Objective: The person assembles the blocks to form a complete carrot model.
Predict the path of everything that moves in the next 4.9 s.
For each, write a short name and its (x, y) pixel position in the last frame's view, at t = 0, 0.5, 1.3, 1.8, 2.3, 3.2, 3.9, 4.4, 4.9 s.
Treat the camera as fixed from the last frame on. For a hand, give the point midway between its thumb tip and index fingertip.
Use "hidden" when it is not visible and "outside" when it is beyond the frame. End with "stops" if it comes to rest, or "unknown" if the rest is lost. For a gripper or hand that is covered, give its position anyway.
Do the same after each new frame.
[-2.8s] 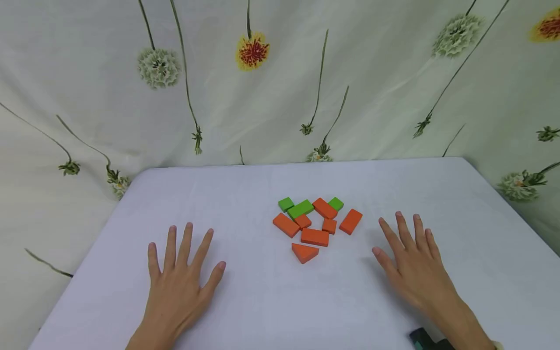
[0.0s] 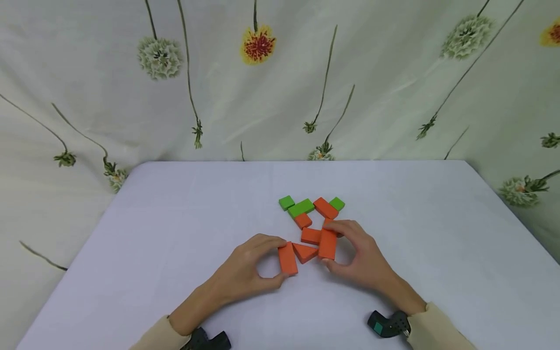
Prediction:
orange rectangular block: (327, 245) (310, 277) (301, 269) (299, 262) (300, 258) stops
orange rectangular block: (313, 236) (313, 236) (313, 236) (313, 236) (313, 236) (313, 236) (313, 236) (329, 226) (329, 229)
right hand: (312, 243) (294, 277) (285, 270) (284, 262) (286, 257) (289, 256) (317, 228) (313, 234) (314, 234)

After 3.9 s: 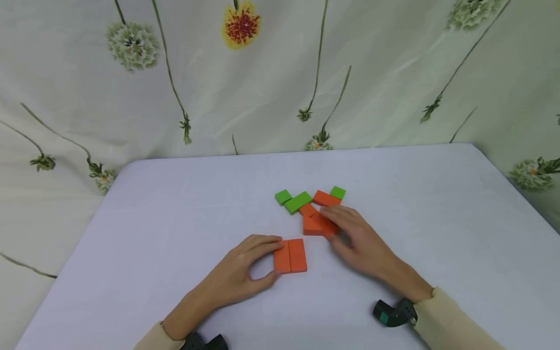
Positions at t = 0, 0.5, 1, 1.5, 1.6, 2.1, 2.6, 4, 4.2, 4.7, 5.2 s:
orange rectangular block: (325, 224) (323, 227) (323, 230) (325, 230) (325, 232) (322, 250) (316, 262) (313, 255) stops
right hand: (314, 224) (311, 231) (311, 230) (312, 229) (311, 231) (305, 247) (301, 261) (297, 257) (297, 255) (302, 243) (321, 219)

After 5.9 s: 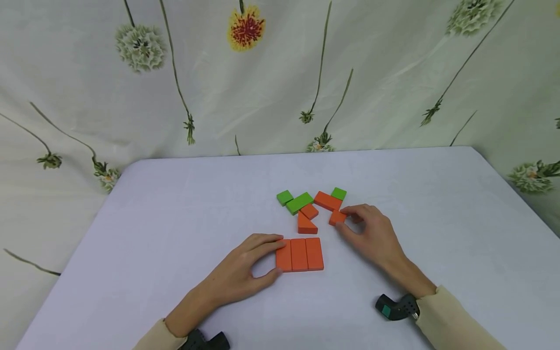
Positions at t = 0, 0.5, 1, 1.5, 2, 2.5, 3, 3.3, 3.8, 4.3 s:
small orange square block: (338, 219) (330, 230) (313, 254) (301, 272) (295, 280) stops
right hand: (329, 219) (322, 230) (305, 254) (291, 271) (285, 280) (284, 282) (294, 248) (303, 226) (303, 216) (304, 222)

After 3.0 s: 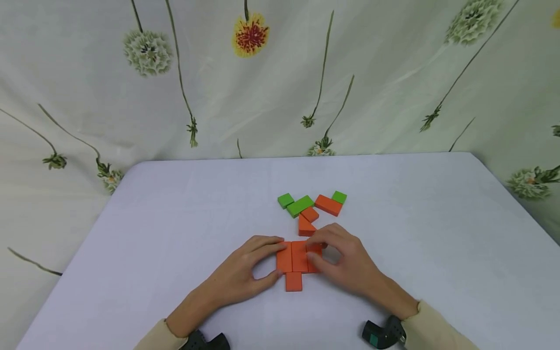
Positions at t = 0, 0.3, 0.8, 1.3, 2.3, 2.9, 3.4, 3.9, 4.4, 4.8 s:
small orange square block: (310, 215) (310, 215) (309, 214) (313, 218) (324, 224) (322, 239) (315, 266) (311, 281) stops
right hand: (295, 250) (304, 228) (304, 219) (305, 225) (308, 225) (306, 239) (298, 267) (294, 282) stops

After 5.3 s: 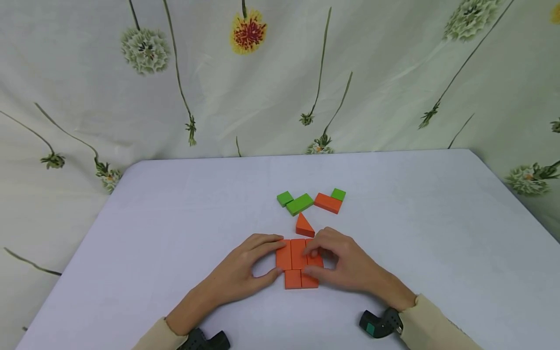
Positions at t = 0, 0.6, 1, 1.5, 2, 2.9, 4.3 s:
orange rectangular block: (328, 203) (328, 203) (328, 203) (330, 208) (332, 209) (315, 239) (303, 298)
right hand: (293, 261) (313, 221) (326, 211) (329, 214) (332, 213) (317, 242) (305, 297)

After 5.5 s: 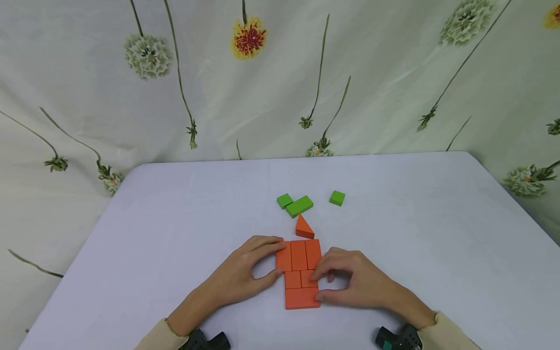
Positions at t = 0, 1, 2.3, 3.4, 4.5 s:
orange triangular block: (304, 227) (304, 228) (313, 226) (307, 250) (301, 299)
right hand: (303, 287) (302, 233) (310, 227) (308, 247) (301, 293)

